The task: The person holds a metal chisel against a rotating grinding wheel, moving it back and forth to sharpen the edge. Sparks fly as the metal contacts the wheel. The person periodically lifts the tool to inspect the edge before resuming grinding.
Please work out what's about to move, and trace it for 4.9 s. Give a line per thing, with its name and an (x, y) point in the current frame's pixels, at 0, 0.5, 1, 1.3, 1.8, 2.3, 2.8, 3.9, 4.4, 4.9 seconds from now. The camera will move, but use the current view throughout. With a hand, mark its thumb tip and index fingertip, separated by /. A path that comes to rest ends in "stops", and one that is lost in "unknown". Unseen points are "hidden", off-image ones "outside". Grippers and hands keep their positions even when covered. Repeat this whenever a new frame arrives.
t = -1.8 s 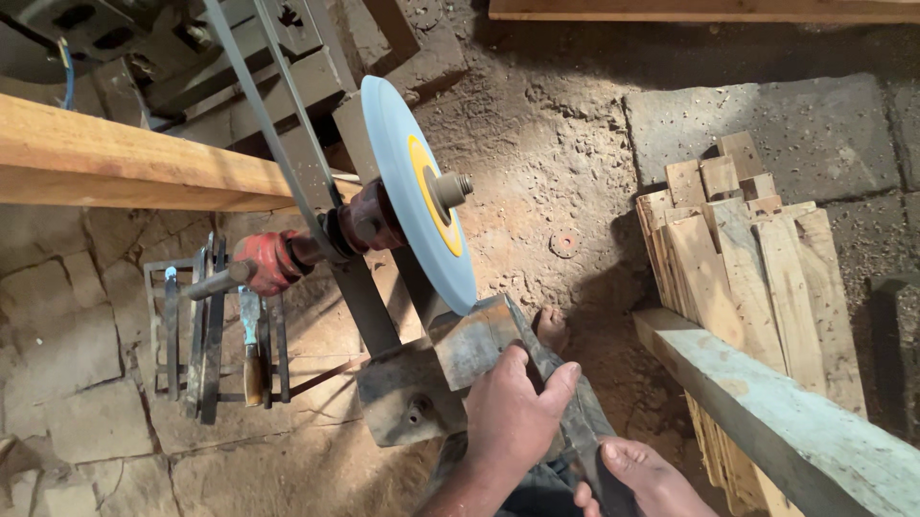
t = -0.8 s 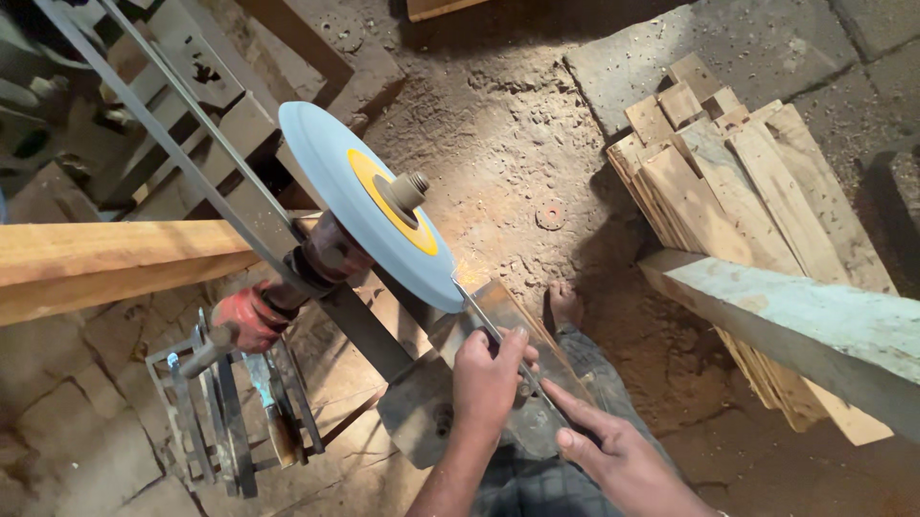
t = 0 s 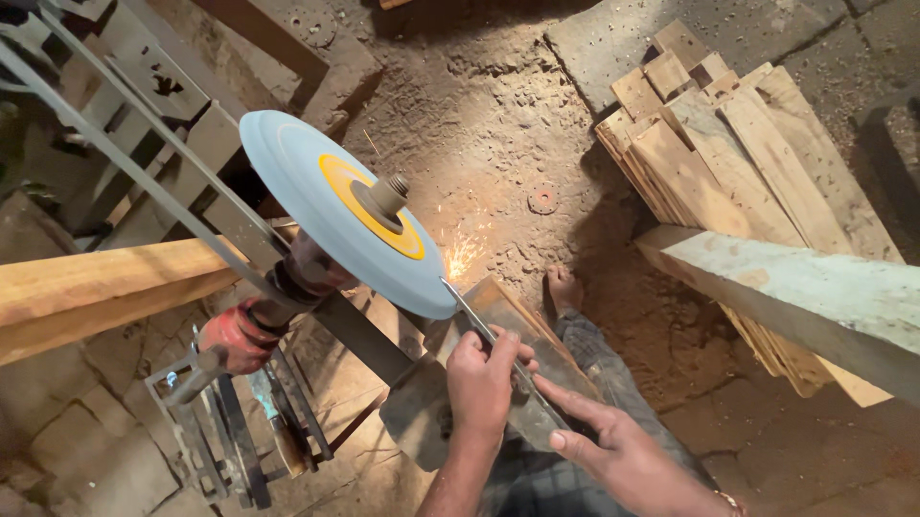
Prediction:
dark steel chisel with narrow tip: (522, 372) (534, 376) (564, 393) (547, 375) (525, 377) (525, 375) (548, 373) (525, 373) (526, 372) (537, 371)
left hand: (510, 333)/(512, 338) (516, 331)/(519, 344) (529, 334)/(516, 364) (511, 329)/(518, 347) (498, 328)/(507, 344) (499, 327)/(510, 337) (517, 334)/(522, 347) (498, 327)/(509, 344) (496, 327)/(508, 345) (505, 328)/(514, 339)
right hand: (550, 440)/(533, 375) (572, 433)/(550, 391) (609, 415)/(564, 406) (580, 429)/(562, 389) (552, 447)/(537, 383) (553, 443)/(537, 377) (585, 437)/(568, 392) (557, 448)/(542, 381) (559, 442)/(538, 371) (572, 440)/(553, 377)

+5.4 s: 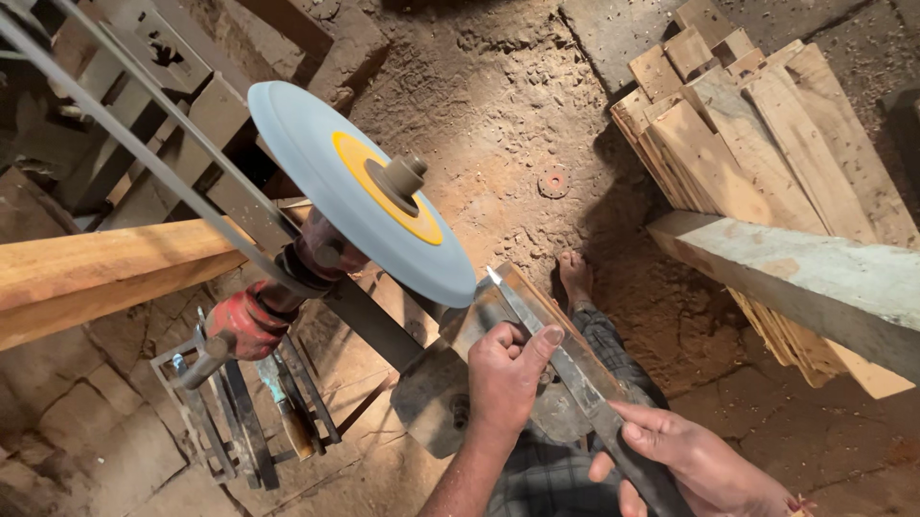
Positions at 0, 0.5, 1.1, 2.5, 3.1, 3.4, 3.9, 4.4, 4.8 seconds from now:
dark steel chisel with narrow tip: (578, 385) (561, 368) (546, 369) (607, 351) (601, 330) (594, 334) (590, 335) (586, 334) (595, 334)
left hand: (552, 329)/(525, 363) (523, 319)/(533, 334) (515, 315)/(525, 328) (583, 308)/(588, 310) (535, 296)/(557, 287) (524, 298)/(547, 287) (522, 300)/(545, 294) (524, 299)/(545, 293) (534, 293)/(555, 289)
right hand: (628, 426)/(585, 409) (598, 434)/(582, 393) (576, 440)/(556, 370) (670, 401)/(639, 371) (651, 388)/(638, 334) (640, 390)/(627, 334) (647, 391)/(620, 326) (630, 388)/(605, 324) (650, 385)/(630, 339)

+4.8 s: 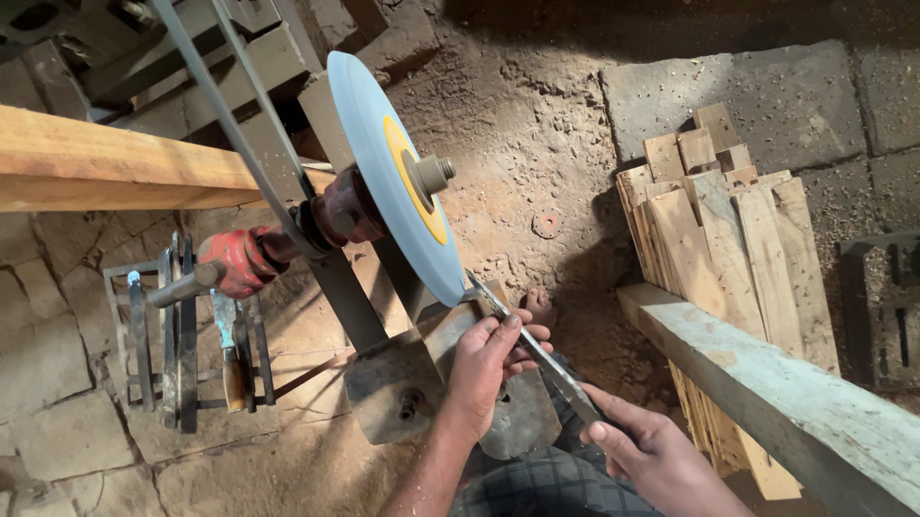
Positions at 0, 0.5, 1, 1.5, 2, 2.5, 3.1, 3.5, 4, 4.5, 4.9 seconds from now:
dark steel chisel with narrow tip: (551, 369) (541, 371) (541, 370) (542, 366) (578, 391) (538, 379) (391, 365) (221, 365) (228, 350) (213, 363) (213, 363)
left hand: (509, 316)/(528, 318) (502, 314)/(521, 322) (504, 314)/(522, 324) (507, 315)/(524, 317) (576, 357)/(539, 366) (527, 356)/(502, 356) (407, 373)/(409, 373) (285, 354)/(286, 351) (269, 317)/(264, 315) (222, 321)/(212, 319) (179, 326)/(175, 325)
right hand: (585, 429)/(578, 383) (577, 421)/(567, 395) (574, 425)/(570, 392) (570, 422)/(570, 373) (638, 436)/(605, 409) (616, 384)/(589, 372) (499, 371)/(492, 340) (379, 294)/(365, 267) (428, 232)/(412, 217) (473, 217)/(459, 202) (444, 210)/(431, 192)

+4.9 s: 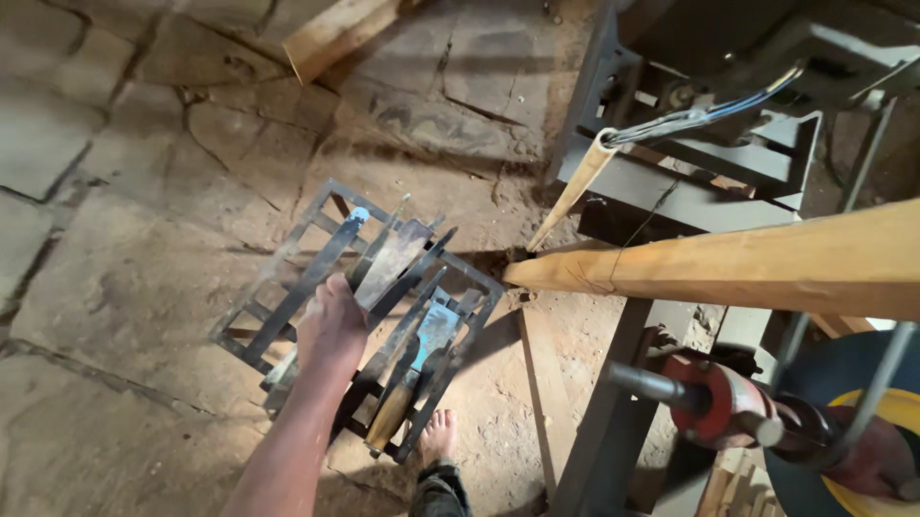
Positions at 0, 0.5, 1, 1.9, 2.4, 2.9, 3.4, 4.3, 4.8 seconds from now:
dark steel chisel with pointed tip: (342, 319) (571, 501) outside outside outside outside outside outside outside
left hand: (352, 292)/(341, 284) outside outside outside outside outside outside outside outside
right hand: (688, 399)/(678, 370) outside/(595, 506) unknown

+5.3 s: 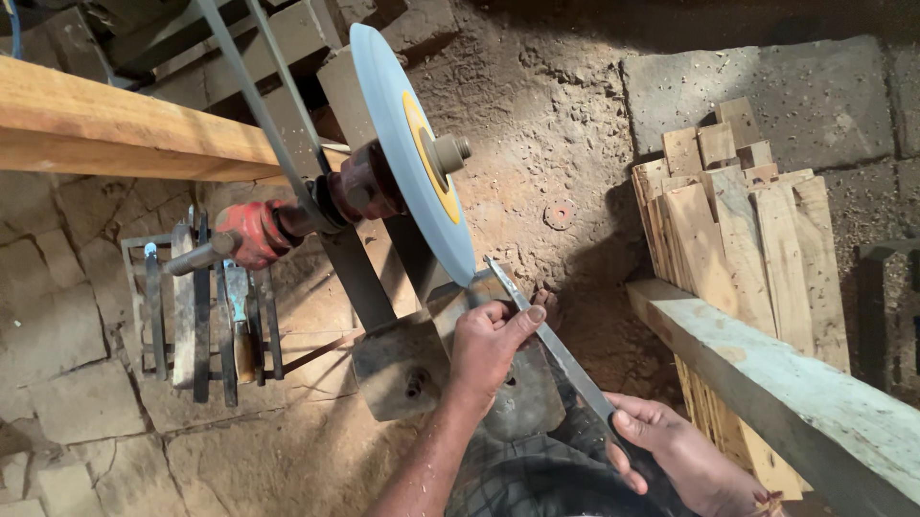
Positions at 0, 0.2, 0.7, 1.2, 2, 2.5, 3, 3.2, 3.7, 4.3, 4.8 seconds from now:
dark steel chisel with pointed tip: (574, 371) (575, 372) (564, 361) (562, 353) (558, 351) (561, 348) (552, 354) (554, 353) (557, 355) (559, 349) (564, 369)
left hand: (537, 310)/(518, 338) (541, 311)/(517, 338) (523, 302)/(528, 319) (521, 299)/(530, 314) (517, 294)/(528, 304) (524, 298)/(532, 313) (517, 292)/(529, 305) (519, 296)/(533, 307) (522, 295)/(530, 308) (522, 299)/(530, 311) (526, 299)/(534, 317)
right hand: (613, 413)/(581, 404) (621, 411)/(577, 410) (598, 413)/(580, 381) (597, 416)/(590, 360) (586, 418)/(586, 370) (599, 419)/(597, 360) (578, 422)/(578, 365) (581, 420)/(580, 364) (581, 414)/(578, 369) (593, 418)/(591, 357) (593, 415)/(576, 393)

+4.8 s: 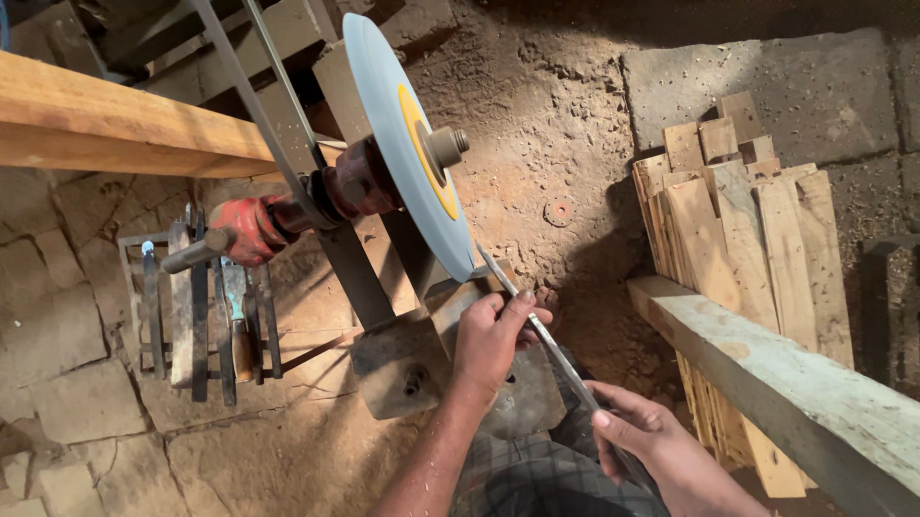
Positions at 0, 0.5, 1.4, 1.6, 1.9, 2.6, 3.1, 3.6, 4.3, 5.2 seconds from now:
dark steel chisel with pointed tip: (565, 366) (549, 353) (542, 356) (534, 353) (534, 359) (529, 350) (538, 353) (534, 347) (558, 368) (543, 358)
left hand: (526, 295)/(534, 314) (511, 293)/(529, 300) (512, 302)/(526, 308) (507, 302)/(522, 308) (509, 306)/(522, 310) (510, 303)/(522, 305) (517, 312)/(527, 310) (513, 307)/(523, 305) (549, 321)/(523, 337) (523, 307)/(528, 318)
right hand: (594, 413)/(577, 390) (570, 418)/(575, 372) (558, 426)/(566, 375) (552, 417)/(560, 374) (558, 424)/(565, 382) (551, 422)/(560, 368) (568, 429)/(572, 370) (559, 424)/(565, 365) (605, 412)/(576, 415) (580, 423)/(569, 385)

